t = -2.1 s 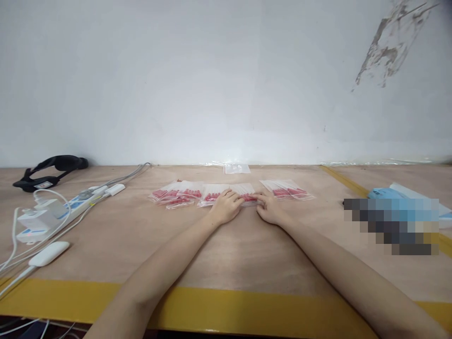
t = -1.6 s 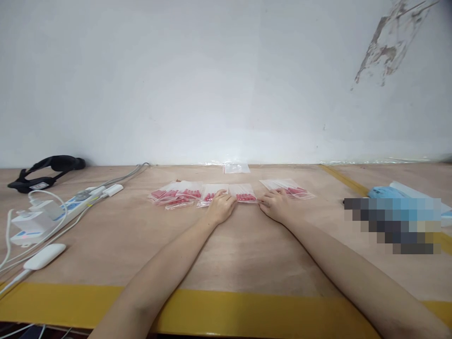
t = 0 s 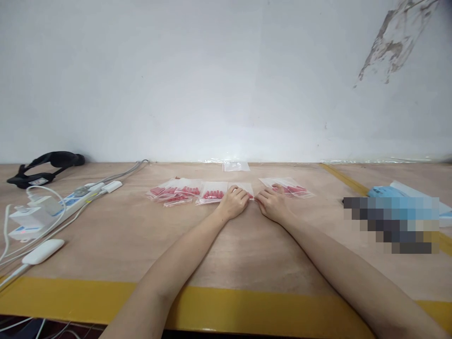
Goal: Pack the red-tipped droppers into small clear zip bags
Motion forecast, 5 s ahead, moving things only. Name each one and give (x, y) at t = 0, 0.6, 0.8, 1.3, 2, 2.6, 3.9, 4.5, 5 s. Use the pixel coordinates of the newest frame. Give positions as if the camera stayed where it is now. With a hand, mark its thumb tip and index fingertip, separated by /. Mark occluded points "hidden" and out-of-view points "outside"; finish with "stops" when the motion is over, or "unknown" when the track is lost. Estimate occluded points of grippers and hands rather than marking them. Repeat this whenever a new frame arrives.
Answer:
zip bag of red droppers: (242, 190) (250, 191) (251, 190) (233, 184) (216, 189) stops
zip bag of red droppers: (273, 185) (273, 185) (273, 185) (274, 185) (250, 192) (248, 192) (251, 192) stops
left hand: (248, 198)/(247, 200) (245, 199)/(246, 195) (244, 196)/(249, 194) (222, 183)/(226, 182) (245, 201)/(246, 200) (239, 199)/(239, 202) (252, 199)/(248, 201) (244, 198)/(244, 199) (243, 197)/(246, 197)
right hand: (259, 198)/(258, 201) (268, 195)/(268, 197) (270, 196)/(270, 192) (270, 192)/(266, 192) (257, 203)/(258, 192) (263, 200)/(262, 202) (268, 199)/(267, 201) (272, 198)/(270, 200) (273, 200)/(272, 194)

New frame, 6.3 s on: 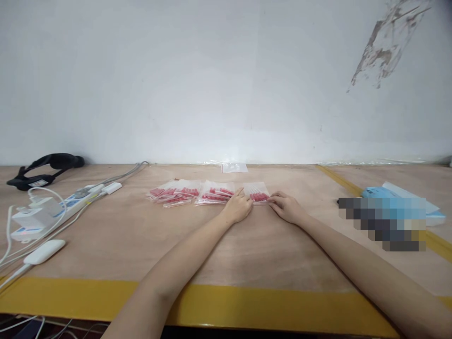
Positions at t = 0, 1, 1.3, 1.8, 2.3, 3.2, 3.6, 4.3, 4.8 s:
zip bag of red droppers: (256, 193) (255, 195) (254, 195) (256, 195) (261, 196) (272, 192) (292, 192) (295, 195) (295, 195)
stack of filled zip bags: (213, 196) (213, 196) (213, 196) (213, 196) (213, 196) (246, 192) (263, 190) stops
zip bag of red droppers: hidden hidden hidden hidden hidden hidden hidden (213, 193) (229, 194)
left hand: (252, 204)/(249, 206) (249, 203)/(249, 203) (262, 205)/(261, 205) (257, 202)/(255, 204) (251, 205)/(252, 202) (253, 206)/(249, 190) (250, 198)/(249, 185) (224, 202)/(222, 197) (226, 205)/(231, 199)
right hand: (274, 204)/(266, 202) (269, 202)/(269, 204) (266, 204)/(265, 205) (273, 202)/(270, 204) (278, 205)/(277, 206) (264, 204)/(258, 192) (276, 202)/(275, 189) (243, 205)/(244, 200) (244, 207)/(239, 202)

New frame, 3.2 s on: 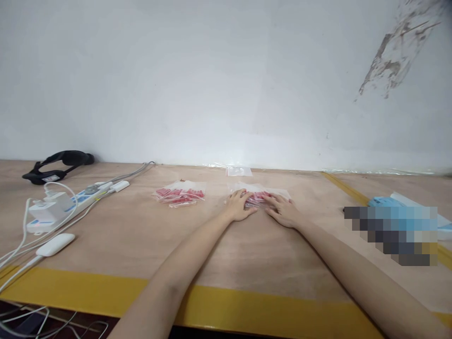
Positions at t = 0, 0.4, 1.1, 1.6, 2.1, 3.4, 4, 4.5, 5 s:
zip bag of red droppers: (277, 197) (297, 197) (300, 201) stops
stack of filled zip bags: (252, 196) (270, 194) stops
zip bag of red droppers: hidden hidden (218, 195) (234, 197) (235, 198) (234, 198) stops
left hand: (257, 210)/(254, 194) (255, 202)/(254, 189) (228, 205)/(226, 200) (231, 208)/(235, 202) (234, 206)/(235, 204) (235, 210)/(237, 208) (239, 207)/(241, 207) (239, 207)/(240, 208) (239, 206)/(237, 208)
right hand: (268, 209)/(262, 196) (280, 207)/(279, 195) (248, 209)/(248, 203) (249, 211)/(244, 206) (246, 207)/(239, 206) (250, 205)/(246, 206) (245, 204)/(244, 206) (244, 207)/(241, 205) (247, 205)/(245, 207)

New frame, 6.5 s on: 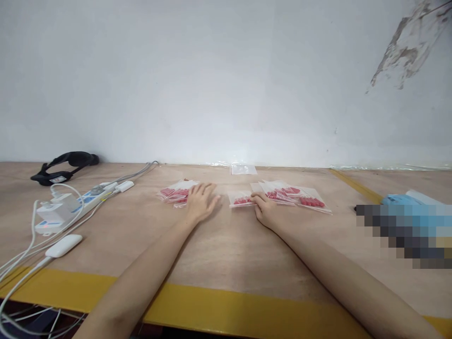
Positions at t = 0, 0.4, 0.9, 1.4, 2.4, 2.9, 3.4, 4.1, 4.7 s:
zip bag of red droppers: (241, 199) (269, 182) (300, 195) stops
zip bag of red droppers: hidden (182, 191) (222, 195) (237, 199) (239, 197) (238, 195) (237, 194) (241, 196) (238, 197)
left hand: (217, 198)/(216, 188) (187, 195)/(189, 190) (225, 200)/(233, 193) (235, 214)/(240, 205) (236, 212)/(240, 208) (246, 208)/(247, 206) (247, 204)/(245, 206) (236, 203)/(234, 206) (231, 205)/(230, 207)
right hand: (258, 204)/(249, 202) (286, 192)/(278, 187) (303, 203)/(302, 196) (258, 212)/(255, 211) (253, 205)/(252, 207) (249, 204)/(251, 206) (250, 204)/(250, 205) (256, 203)/(255, 204) (253, 206)/(252, 202)

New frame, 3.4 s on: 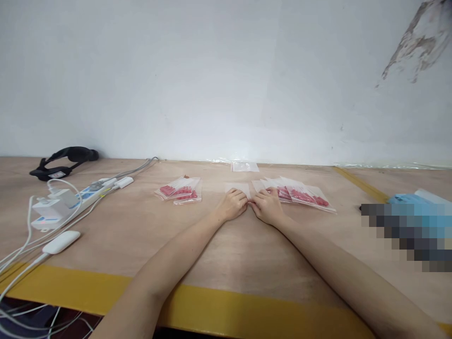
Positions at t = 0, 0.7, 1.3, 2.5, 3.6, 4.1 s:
zip bag of red droppers: (238, 191) (241, 193) (239, 195) (299, 192) stops
zip bag of red droppers: (184, 187) (184, 187) (184, 187) (219, 192) (240, 195) (238, 192)
left hand: (248, 202)/(246, 203) (237, 201)/(235, 203) (231, 202)/(231, 205) (226, 196)/(231, 196) (240, 208)/(242, 202) (250, 204)/(248, 205)
right hand: (251, 202)/(251, 203) (257, 201)/(256, 202) (254, 204)/(253, 200) (307, 200)/(307, 194) (255, 201)/(257, 204) (254, 203)/(254, 204)

